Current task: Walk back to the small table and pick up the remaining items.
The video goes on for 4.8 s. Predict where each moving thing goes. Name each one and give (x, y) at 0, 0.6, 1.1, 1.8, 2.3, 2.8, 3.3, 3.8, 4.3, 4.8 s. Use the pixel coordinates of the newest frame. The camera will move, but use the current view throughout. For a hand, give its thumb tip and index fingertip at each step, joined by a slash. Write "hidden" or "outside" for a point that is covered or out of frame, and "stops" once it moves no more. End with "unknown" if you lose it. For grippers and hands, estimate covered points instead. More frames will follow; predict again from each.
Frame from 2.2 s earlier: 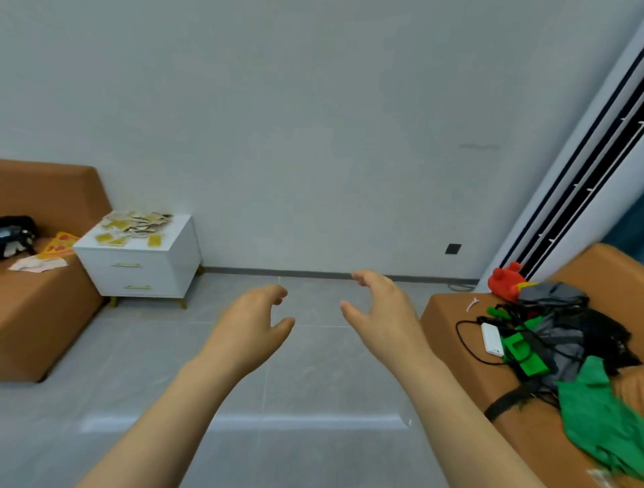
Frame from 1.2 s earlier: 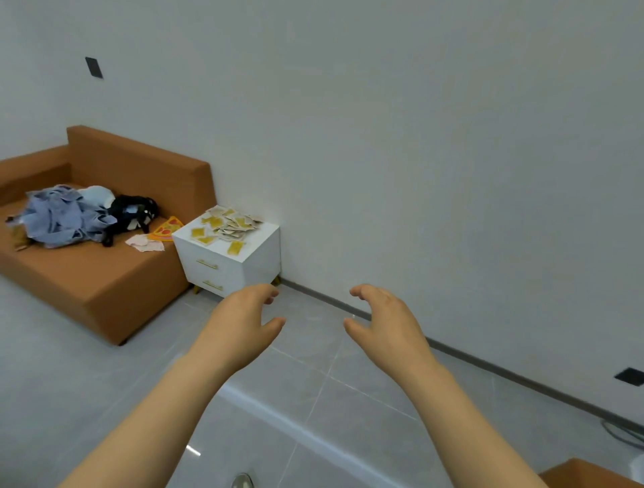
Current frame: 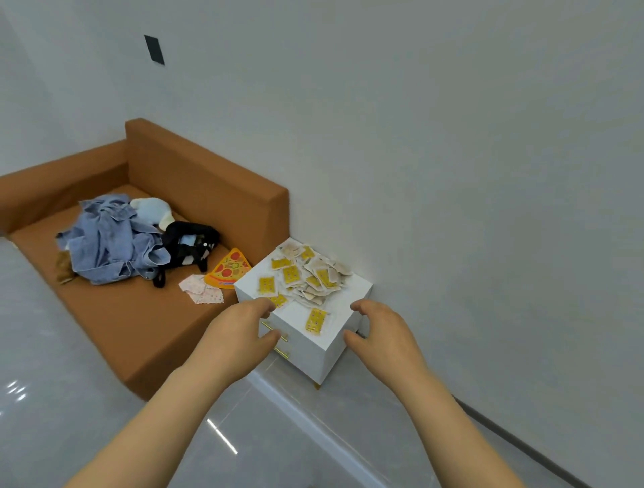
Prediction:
bunch of white and yellow packets: hidden hidden (290, 249) (290, 249) (290, 249) (295, 253) (289, 260) (287, 263) (285, 255) (283, 239)
bunch of white printed packets: hidden hidden (337, 268) (337, 268) (337, 268) (332, 268) (337, 281) (333, 279) (324, 278) (322, 265)
left hand: (279, 327)/(277, 301) (236, 234)/(239, 225) (252, 221)/(256, 215) (273, 233)/(274, 229) (286, 248)/(282, 243) (294, 255)/(298, 243) (283, 263)/(293, 250) (284, 266)/(284, 256) (285, 259)/(280, 252) (284, 243)/(278, 235)
right hand: (347, 326)/(350, 297) (290, 245)/(298, 232) (299, 231)/(309, 226) (319, 242)/(329, 242) (322, 257)/(336, 256) (323, 262)/(333, 265) (326, 268)/(347, 275) (323, 267)/(343, 274) (316, 269)/(336, 270) (314, 257)/(333, 257)

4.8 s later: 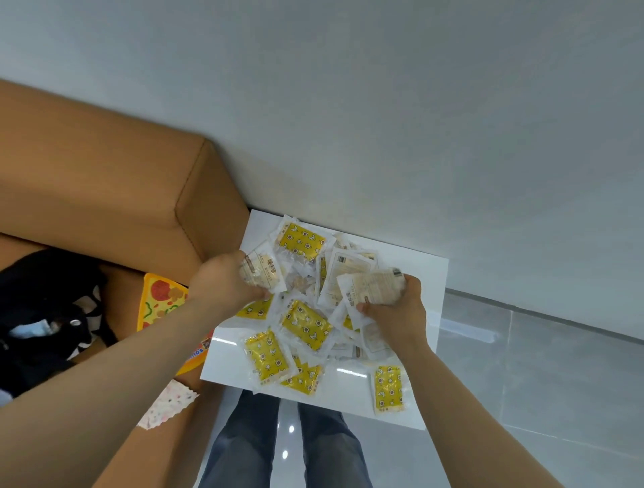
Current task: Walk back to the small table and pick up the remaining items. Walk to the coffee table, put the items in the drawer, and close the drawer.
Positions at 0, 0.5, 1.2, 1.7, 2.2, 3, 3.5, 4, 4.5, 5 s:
bunch of white and yellow packets: (262, 275) (255, 290) outside hidden hidden hidden hidden hidden hidden hidden
bunch of white printed packets: (370, 294) (421, 305) outside hidden hidden hidden hidden hidden hidden hidden
left hand: (272, 291)/(247, 274) (278, 313)/(239, 295) outside unknown
right hand: (359, 303)/(394, 278) (395, 320)/(461, 291) unknown

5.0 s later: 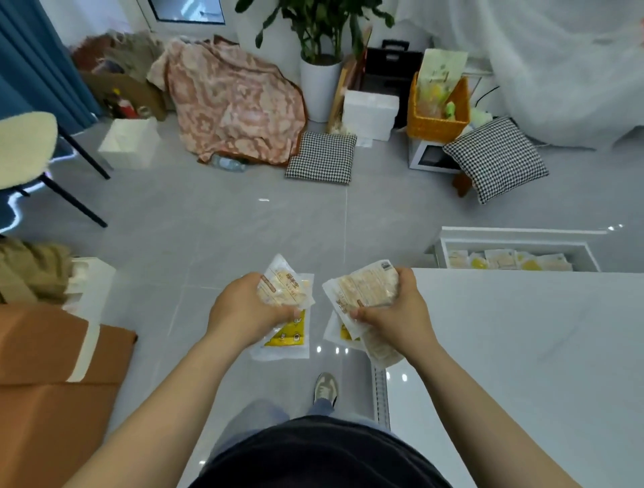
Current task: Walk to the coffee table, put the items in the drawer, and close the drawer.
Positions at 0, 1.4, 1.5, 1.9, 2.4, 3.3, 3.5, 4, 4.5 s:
bunch of white and yellow packets: (286, 302) (377, 138) (388, 132) (430, 130) (489, 124) (570, 164) (570, 180) (550, 215) (508, 232)
bunch of white printed packets: (361, 297) (424, 166) (435, 159) (468, 167) (499, 168) (536, 209) (525, 217) (494, 214) (466, 238)
left hand: (302, 308)/(279, 294) (394, 99)/(387, 92) (407, 92)/(401, 85) (455, 90)/(451, 85) (516, 77)/(519, 76) (607, 122)/(620, 118) (608, 138)/(620, 143) (594, 183)/(601, 195) (540, 216)/(542, 223)
right hand: (352, 305)/(385, 271) (420, 119)/(453, 116) (435, 113)/(467, 109) (478, 114)/(509, 124) (517, 111)/(543, 129) (580, 159)/(586, 187) (573, 171)/(569, 201) (540, 184)/(528, 204) (502, 223)/(487, 237)

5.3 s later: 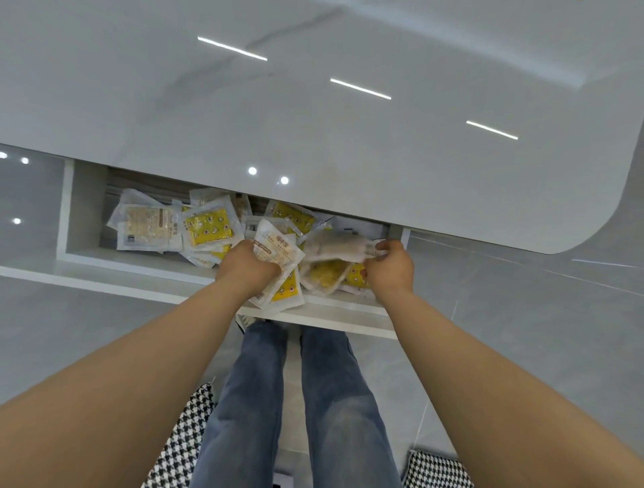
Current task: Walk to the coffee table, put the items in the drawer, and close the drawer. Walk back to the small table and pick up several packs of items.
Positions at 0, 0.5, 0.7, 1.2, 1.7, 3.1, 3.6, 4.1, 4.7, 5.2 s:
left hand: (277, 264)/(266, 253) (281, 259)/(258, 231) (265, 276)/(248, 233) outside/(154, 366) unknown
right hand: (371, 263)/(376, 249) (381, 284)/(380, 269) (388, 301)/(388, 283) outside/(491, 475) unknown

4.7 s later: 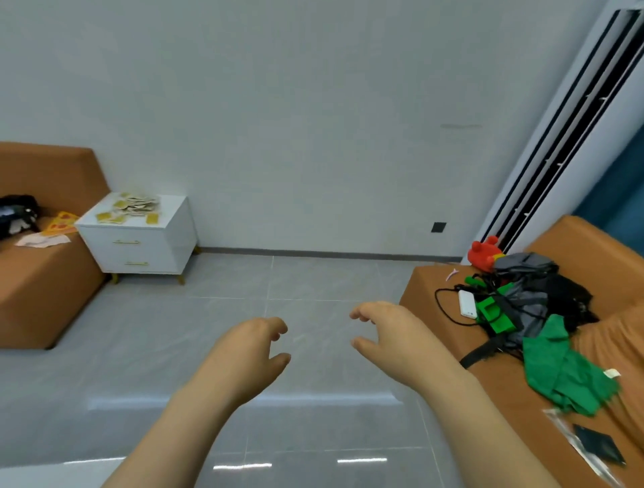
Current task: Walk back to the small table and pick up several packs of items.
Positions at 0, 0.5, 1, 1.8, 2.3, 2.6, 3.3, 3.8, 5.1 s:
left hand: (292, 345)/(290, 317) (261, 256)/(256, 243) (230, 208)/(220, 201) (147, 163)/(142, 161) (132, 148)/(128, 147) (112, 151)/(108, 150) (76, 147)/(76, 148) (84, 152)/(82, 154) (117, 195)/(111, 199)
right hand: (350, 331)/(347, 306) (305, 242)/(301, 231) (261, 196)/(254, 189) (178, 160)/(175, 157) (165, 145)/(161, 144) (146, 144)/(143, 144) (120, 147)/(122, 148) (127, 149)/(131, 151) (134, 196)/(144, 192)

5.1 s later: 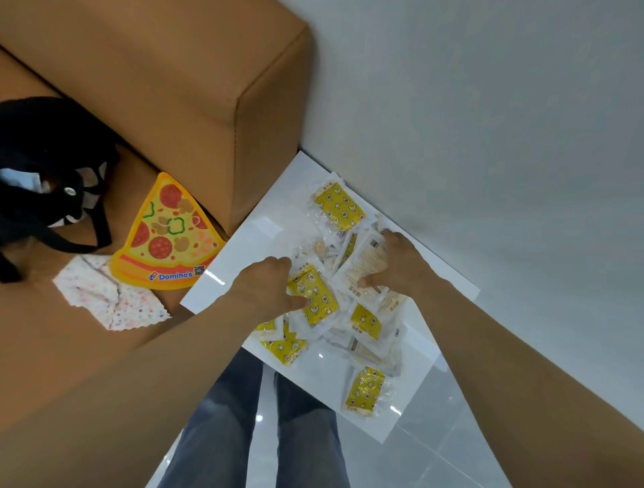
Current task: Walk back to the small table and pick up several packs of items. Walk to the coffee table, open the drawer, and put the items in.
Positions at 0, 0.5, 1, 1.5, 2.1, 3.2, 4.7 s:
bunch of yellow cartoon packets: (313, 295) (318, 297) (316, 295) (311, 298) (290, 305) hidden hidden
bunch of white barcode packets: (363, 264) (365, 266) (374, 272) (372, 279) (398, 297) hidden hidden
left hand: (313, 296)/(290, 266) (324, 299)/(298, 261) (322, 294)/(295, 265) (317, 298)/(298, 274) (297, 305)/(287, 299) unknown
right hand: (355, 285)/(384, 229) (356, 293)/(388, 244) (366, 292)/(395, 256) (363, 300)/(386, 263) (390, 310)/(426, 279) unknown

